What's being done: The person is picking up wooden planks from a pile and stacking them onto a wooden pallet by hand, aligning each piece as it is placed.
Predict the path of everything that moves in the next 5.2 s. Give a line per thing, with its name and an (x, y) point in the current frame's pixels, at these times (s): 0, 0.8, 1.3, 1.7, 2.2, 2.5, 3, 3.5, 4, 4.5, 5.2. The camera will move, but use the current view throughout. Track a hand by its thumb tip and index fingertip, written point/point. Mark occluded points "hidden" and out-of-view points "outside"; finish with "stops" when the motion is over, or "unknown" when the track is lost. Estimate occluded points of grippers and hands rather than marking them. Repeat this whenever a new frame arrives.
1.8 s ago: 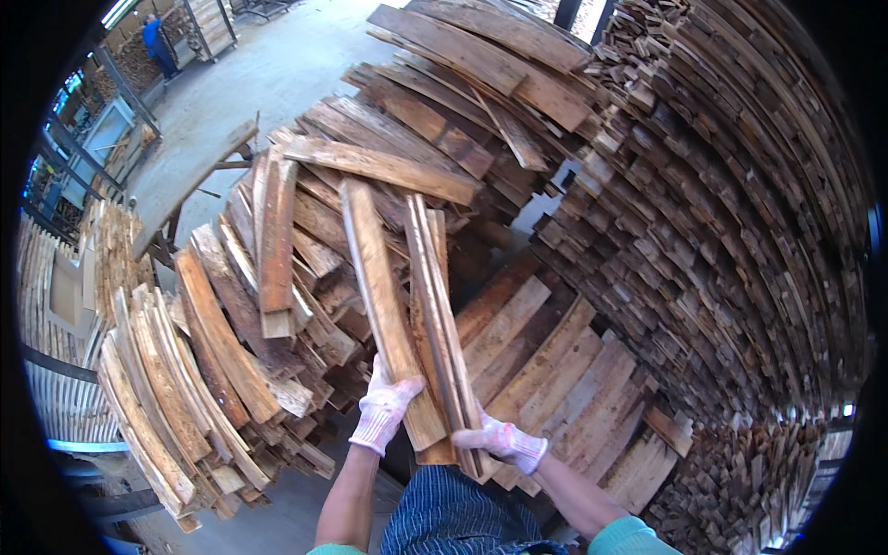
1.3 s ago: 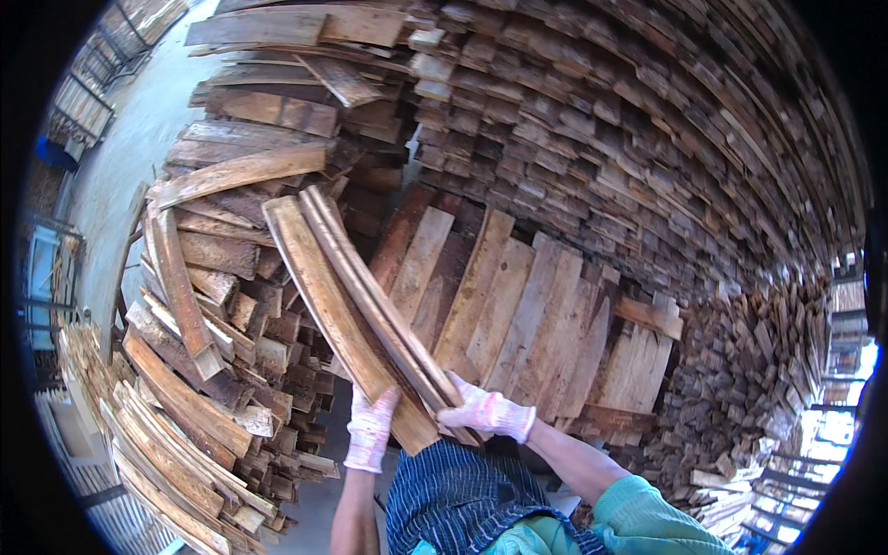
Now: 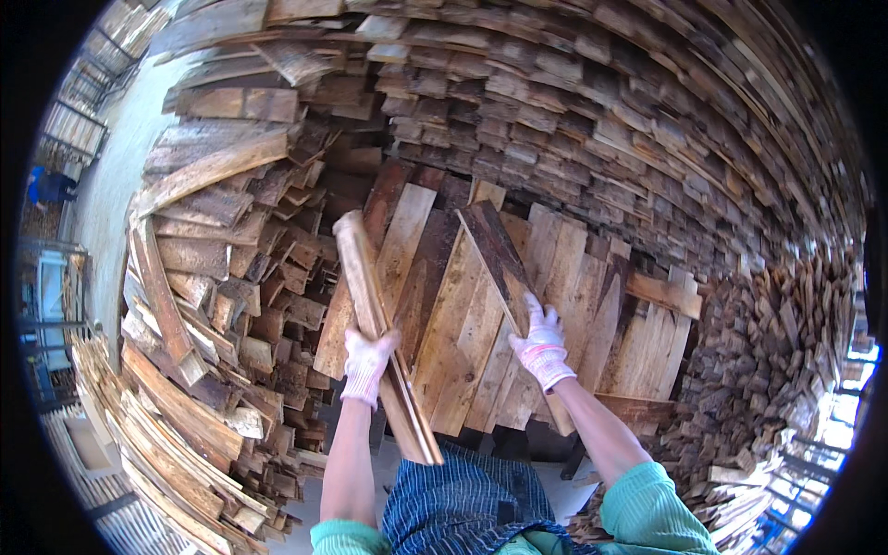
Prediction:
dark and tan plank: (513, 298) (463, 206) (486, 217) stops
light golden plank: (382, 333) (419, 419) (455, 429) (475, 432) (454, 441) (432, 351) (420, 353) (441, 360) stops
reddish-brown plank: (162, 296) (162, 296) (162, 296) (162, 296) (162, 296) (162, 296) (153, 283) (173, 276) (185, 276) (347, 355) (622, 347)
long tan plank: (208, 169) (208, 169) (208, 169) (208, 169) (208, 169) (208, 169) (208, 169) (197, 176) (180, 257) (359, 340) (650, 340)
left hand: (396, 335)/(358, 326) (427, 416)/(433, 409) (454, 426)/(459, 417) (469, 429)/(475, 419) (465, 458)/(474, 434) (434, 398)/(418, 383) (206, 338)/(170, 327) (205, 325)/(164, 319) (202, 315)/(204, 330) (335, 364)/(329, 344) (634, 354)/(613, 325)
right hand: (513, 333)/(529, 288) (496, 238)/(470, 201) (498, 300)/(481, 267) (569, 373)/(583, 342) (508, 493)/(496, 447) (476, 388)/(457, 359) (435, 369)/(430, 338) (255, 176)/(247, 134) (196, 316)/(209, 266) (358, 402)/(380, 343) (623, 376)/(651, 358)

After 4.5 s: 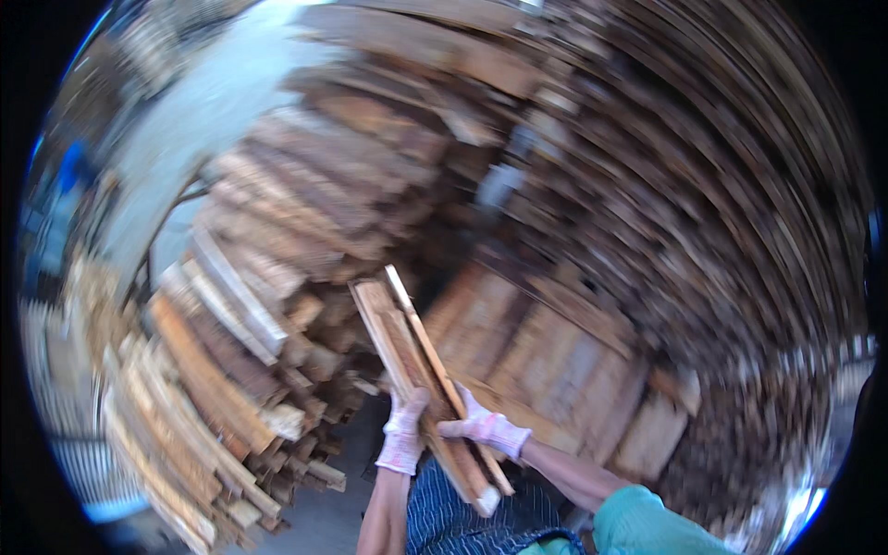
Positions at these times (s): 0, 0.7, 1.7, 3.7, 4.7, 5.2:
reddish-brown plank: (420, 388) (630, 427) (615, 430) (628, 424) (635, 418) (635, 418)
long tan plank: (441, 377) (653, 424) (652, 436) (638, 428) (643, 432) (651, 430)
left hand: (421, 393)/(407, 375) (640, 432)/(628, 406) (595, 401)/(591, 380) (603, 497)/(588, 492) (577, 479)/(575, 481) (422, 430)/(413, 422)
right hand: (436, 430)/(452, 384) (626, 450)/(649, 439) (651, 436)/(655, 443) (644, 427)/(646, 422) (635, 426)/(652, 408) (491, 495)/(492, 487)

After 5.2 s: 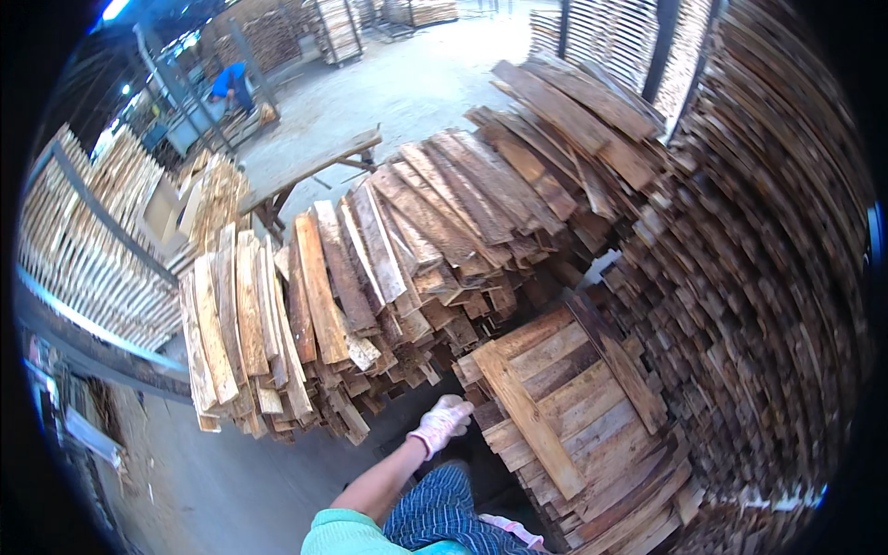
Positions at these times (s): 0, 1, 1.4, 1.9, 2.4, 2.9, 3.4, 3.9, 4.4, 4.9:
pale wide plank: (377, 243) (380, 222) (369, 243) (368, 299) (601, 463) (650, 539) (655, 524) (659, 518) stops
left hand: (471, 406)/(465, 401) (398, 313)/(383, 270) (388, 288)/(371, 279) (388, 367)/(385, 346) (521, 504)/(534, 481) (547, 549)/(551, 531) (535, 539)/(533, 519) (527, 373)/(521, 361) (598, 184)/(582, 191) (608, 200)/(599, 201)
right hand: (487, 496)/(490, 492) (486, 456)/(485, 458) (480, 465)/(477, 467) (495, 476)/(489, 478) (584, 460)/(549, 449) (626, 536)/(647, 539) (622, 533)/(637, 534) (601, 459)/(609, 449) (627, 108)/(651, 94) (622, 110)/(636, 115)

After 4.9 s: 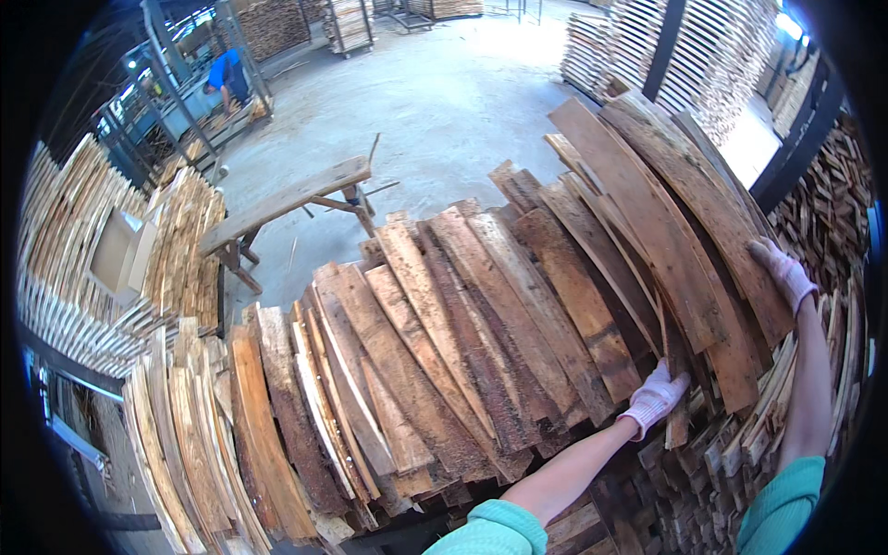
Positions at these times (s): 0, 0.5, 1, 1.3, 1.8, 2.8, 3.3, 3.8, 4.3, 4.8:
bundle of brown planks: (673, 222) (672, 253) (621, 300) (538, 431) (514, 510) outside (548, 544) (525, 524) (522, 536) outside
left hand: (687, 374)/(669, 355) (694, 288)/(616, 290) (609, 371)/(546, 352) (490, 499)/(463, 471) outside/(472, 540) outside outside/(507, 539) (521, 550)/(528, 522) outside/(533, 523) outside
right hand: (751, 244)/(754, 238) (713, 290)/(747, 280) (630, 384)/(688, 353) (557, 493)/(556, 476) (547, 542)/(520, 532) outside outside outside outside outside

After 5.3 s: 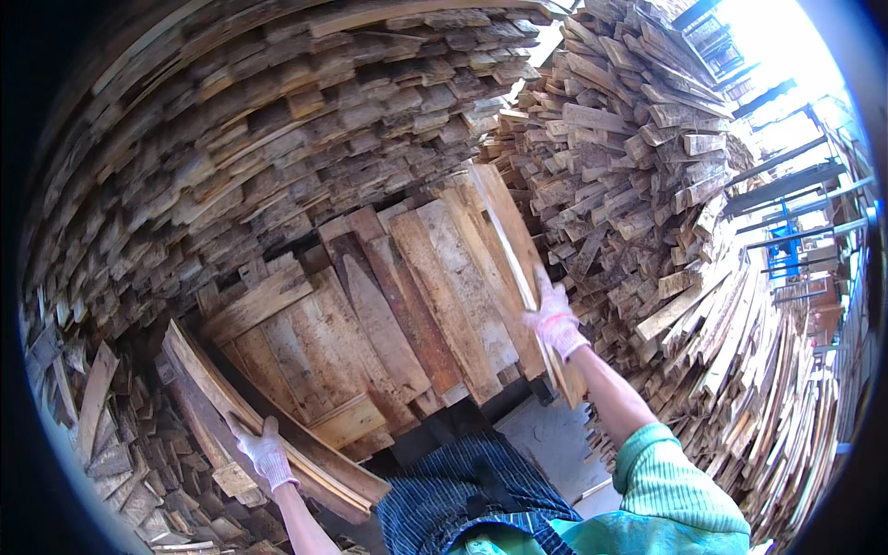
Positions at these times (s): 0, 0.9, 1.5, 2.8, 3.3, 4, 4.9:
bundle of brown planks: (264, 423) (283, 379) (207, 400) (463, 418) (471, 411) (474, 389) (460, 378)
brown plank: (524, 277) (508, 249) stops
orange-tan plank: (277, 423) (278, 358) (304, 375) (401, 256) (392, 256) stops
left hand: (269, 421)/(226, 414) (324, 387)/(273, 370) (257, 415)/(214, 404) (446, 431)/(448, 423) (461, 414)/(469, 405) (381, 496)/(358, 488) (312, 438)/(300, 416)
right hand: (522, 316)/(540, 265) (514, 273)/(519, 245) (299, 398)/(295, 343) (408, 266)/(366, 261) (508, 319)/(487, 295) (493, 387)/(472, 394) (485, 384)/(457, 378)

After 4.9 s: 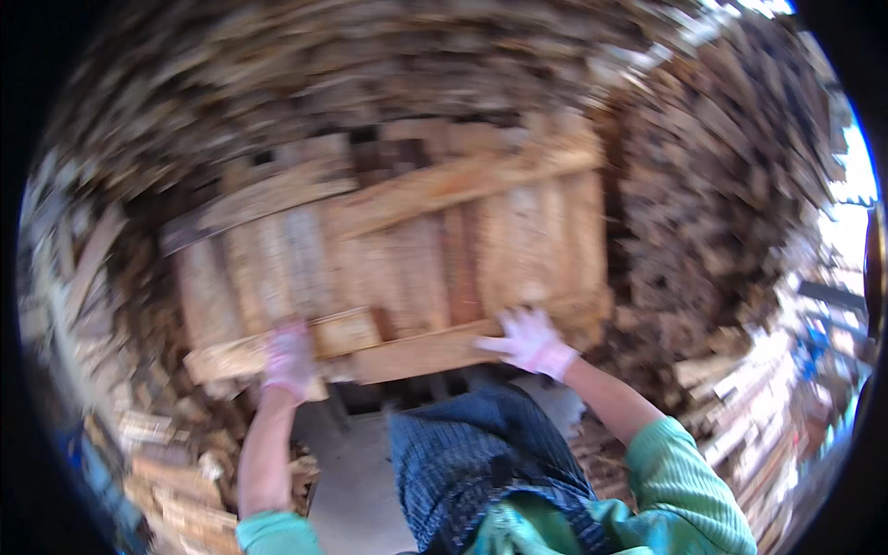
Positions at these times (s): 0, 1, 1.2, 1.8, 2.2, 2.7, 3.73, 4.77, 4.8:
bundle of brown planks: (479, 341) (136, 446) hidden hidden hidden hidden hidden hidden hidden
bundle of bark-covered and brown planks: (47, 212) (47, 212) (45, 213) (41, 251) (62, 252) (72, 244) (100, 330) (302, 358) (332, 354)
left hand: (302, 344)/(298, 317) (124, 251)/(132, 244) (93, 197)/(108, 186) (80, 259)/(86, 246) (77, 265)/(107, 268) (77, 264)/(103, 268) (136, 377)/(151, 359) (326, 372)/(305, 325) (354, 357)/(323, 319)
right hand: (501, 358)/(475, 340) (88, 268)/(65, 241) (81, 207)/(61, 168) (73, 251)/(55, 207) (88, 282)/(74, 243) (80, 122)/(99, 84) (106, 301)/(131, 260) (407, 303)/(428, 282) (428, 296)/(455, 274)

